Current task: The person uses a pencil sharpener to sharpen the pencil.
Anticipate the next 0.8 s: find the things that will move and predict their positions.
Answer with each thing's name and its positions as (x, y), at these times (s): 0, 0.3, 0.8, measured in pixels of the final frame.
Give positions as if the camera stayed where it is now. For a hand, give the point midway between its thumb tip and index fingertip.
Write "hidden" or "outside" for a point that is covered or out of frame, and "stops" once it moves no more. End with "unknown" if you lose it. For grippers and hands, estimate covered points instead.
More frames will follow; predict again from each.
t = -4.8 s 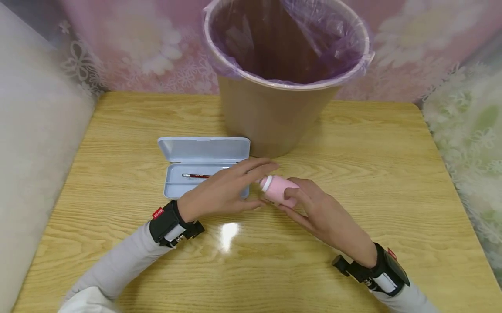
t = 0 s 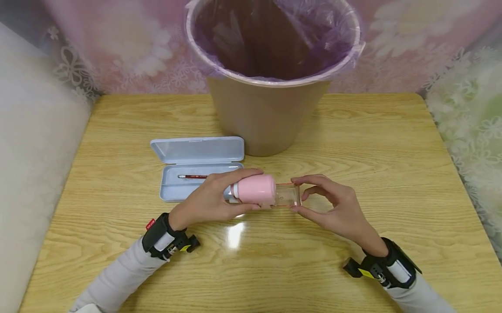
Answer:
pink pencil sharpener: (253, 190) (261, 195) (274, 191)
left hand: (262, 193) (269, 196) (281, 192)
right hand: (300, 198) (290, 202) (289, 191)

